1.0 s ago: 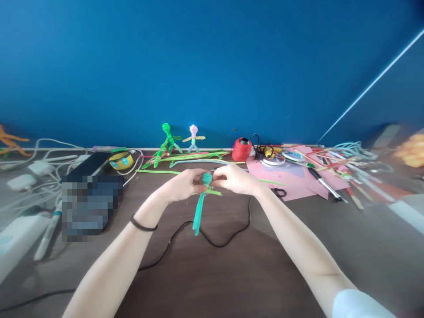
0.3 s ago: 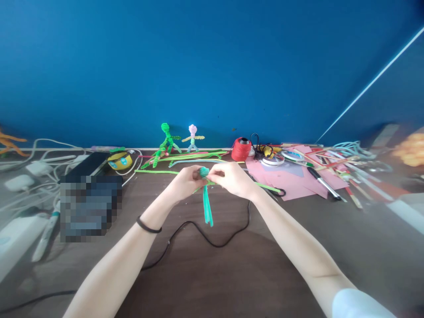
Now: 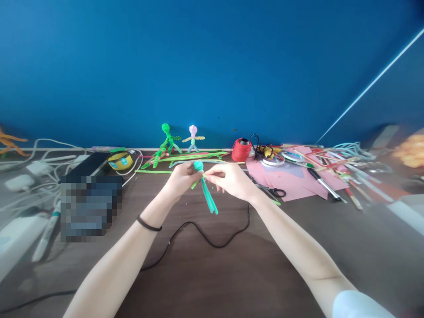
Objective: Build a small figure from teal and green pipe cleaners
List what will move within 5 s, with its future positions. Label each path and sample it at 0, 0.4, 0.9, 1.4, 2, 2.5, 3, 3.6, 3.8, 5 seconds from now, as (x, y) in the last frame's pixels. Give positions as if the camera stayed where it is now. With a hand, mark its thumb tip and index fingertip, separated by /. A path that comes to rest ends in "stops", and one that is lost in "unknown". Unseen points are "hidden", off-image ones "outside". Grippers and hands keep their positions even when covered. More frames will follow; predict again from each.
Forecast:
long light green pipe cleaner: (255, 187) (247, 186) (211, 171) (211, 176) (214, 184) (218, 182) (245, 195) (212, 166) (212, 169) (216, 180)
left hand: (208, 175)/(203, 172) (204, 166)/(201, 163) (205, 169)/(206, 159) (206, 173)/(206, 168) (210, 183)/(212, 177) (211, 182)/(209, 180) (204, 170)/(201, 170) (203, 166)/(203, 164) (205, 168)/(205, 165) (211, 179)/(208, 177)
right hand: (207, 179)/(204, 180) (205, 173)/(202, 171) (208, 179)/(210, 172) (211, 180)/(211, 178) (214, 182)/(211, 183) (214, 177)/(215, 181) (213, 177)/(206, 176) (218, 175)/(206, 175) (217, 175)/(208, 175) (213, 175)/(215, 180)

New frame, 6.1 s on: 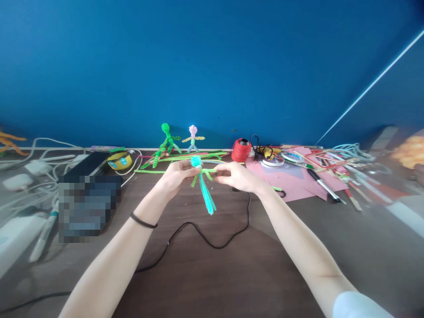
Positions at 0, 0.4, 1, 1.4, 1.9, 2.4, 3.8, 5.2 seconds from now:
teal pipe cleaner figure: (201, 179) (201, 188) (203, 187) (201, 181) (201, 179) (200, 177) (202, 189) (200, 185)
long light green pipe cleaner: (211, 171) (213, 179) (213, 178) (211, 175) (255, 186) (212, 169) (212, 182) (214, 178)
left hand: (203, 169)/(203, 164) (207, 178)/(205, 176) (207, 177)/(204, 176) (204, 172)/(201, 171) (203, 169)/(199, 168) (201, 166)/(198, 168) (206, 179)/(207, 176) (208, 178)/(207, 172)

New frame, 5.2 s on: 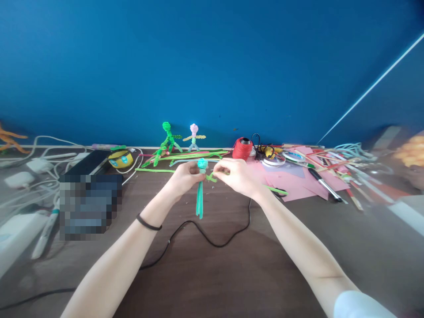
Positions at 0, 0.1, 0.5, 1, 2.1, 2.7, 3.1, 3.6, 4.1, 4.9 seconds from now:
teal pipe cleaner figure: (201, 184) (201, 183) (198, 177) (201, 178) (202, 184) (199, 177) stops
long light green pipe cleaner: (215, 177) (215, 176) (227, 184) (230, 193) (213, 180) (234, 194) (233, 195) (235, 198) (236, 191) (236, 192)
left hand: (209, 177)/(208, 170) (207, 176)/(206, 171) (201, 170)/(197, 168) (204, 170)/(201, 167) (208, 178)/(207, 173) (203, 168)/(200, 164) (203, 167)/(199, 164) (204, 167)/(201, 161) (207, 170)/(202, 165) (205, 166)/(201, 163)
right hand: (215, 174)/(216, 177) (215, 173)/(215, 177) (211, 172)/(211, 171) (207, 180)/(209, 175) (214, 176)/(216, 179) (210, 174)/(211, 168) (208, 175)/(211, 168) (208, 177)/(212, 173) (211, 167)/(213, 173) (206, 175)/(214, 178)

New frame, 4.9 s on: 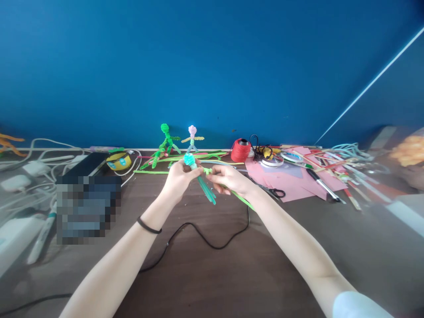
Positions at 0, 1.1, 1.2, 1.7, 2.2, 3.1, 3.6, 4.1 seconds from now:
teal pipe cleaner figure: (199, 176) (197, 183) (196, 181) (195, 177) (197, 182) (196, 181) (199, 180) (200, 188)
long light green pipe cleaner: (235, 193) (214, 177) (212, 176) (206, 173) (208, 175) (208, 175) (208, 174) (212, 182)
left hand: (204, 168)/(200, 165) (204, 179)/(202, 176) (202, 176)/(200, 173) (200, 169)/(195, 169) (205, 174)/(200, 173) (203, 175)/(199, 173) (205, 171)/(200, 169) (210, 182)/(204, 178)
right hand: (205, 176)/(213, 179) (213, 176)/(215, 180) (212, 176)/(213, 181) (208, 177)/(209, 180) (210, 180)/(210, 180) (210, 174)/(212, 179) (208, 181)/(210, 181) (215, 181)/(215, 182)

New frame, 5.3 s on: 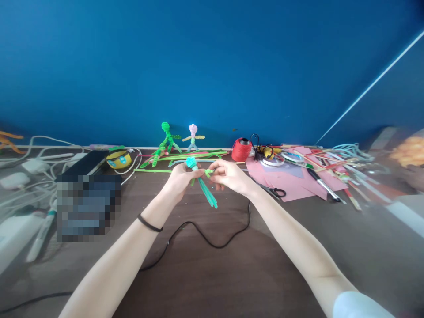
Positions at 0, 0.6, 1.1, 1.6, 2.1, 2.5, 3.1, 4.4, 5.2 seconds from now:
long light green pipe cleaner: (209, 172) (213, 182) (253, 183) (206, 172) (210, 176) (208, 175) (208, 175) (231, 180) (209, 166)
left hand: (207, 171)/(200, 169) (211, 181)/(205, 178) (207, 178)/(202, 175) (203, 170)/(197, 170) (208, 175)/(201, 172) (203, 175)/(202, 173) (204, 175)/(201, 178) (206, 181)/(200, 185) (204, 168)/(202, 172)
right hand: (208, 179)/(210, 172) (213, 177)/(213, 180) (208, 178)/(208, 181) (205, 179)/(210, 172) (207, 180)/(210, 177) (208, 181)/(206, 183) (209, 183)/(208, 185) (216, 178)/(214, 182) (206, 171)/(209, 175)

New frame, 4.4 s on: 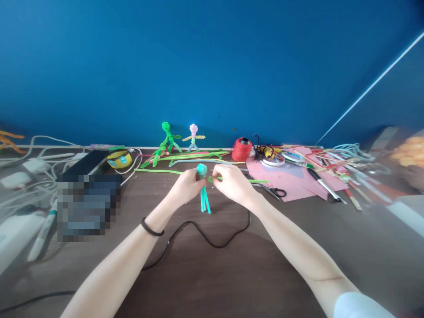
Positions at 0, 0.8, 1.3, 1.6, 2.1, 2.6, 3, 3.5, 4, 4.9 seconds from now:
teal pipe cleaner figure: (203, 186) (202, 174) (205, 181) (203, 189) (205, 187) (202, 181) (203, 176) (204, 180) (206, 180) (206, 191)
long light green pipe cleaner: (232, 180) (209, 166) (215, 173) (216, 185) (212, 182) (208, 173) (210, 168) (211, 171) (214, 172) (216, 184)
left hand: (207, 181)/(201, 185) (204, 168)/(202, 171) (209, 174)/(208, 175) (211, 184)/(210, 187) (210, 183)/(208, 186) (205, 175)/(202, 179) (208, 169)/(205, 174) (206, 174)/(206, 176) (209, 173)/(205, 174) (214, 186)/(208, 186)
right hand: (216, 178)/(215, 182) (207, 171)/(210, 175) (213, 179)/(214, 179) (213, 181)/(213, 182) (210, 177)/(212, 182) (210, 174)/(209, 178) (205, 178)/(207, 182) (208, 179)/(212, 175) (211, 179)/(215, 175) (213, 179)/(216, 183)

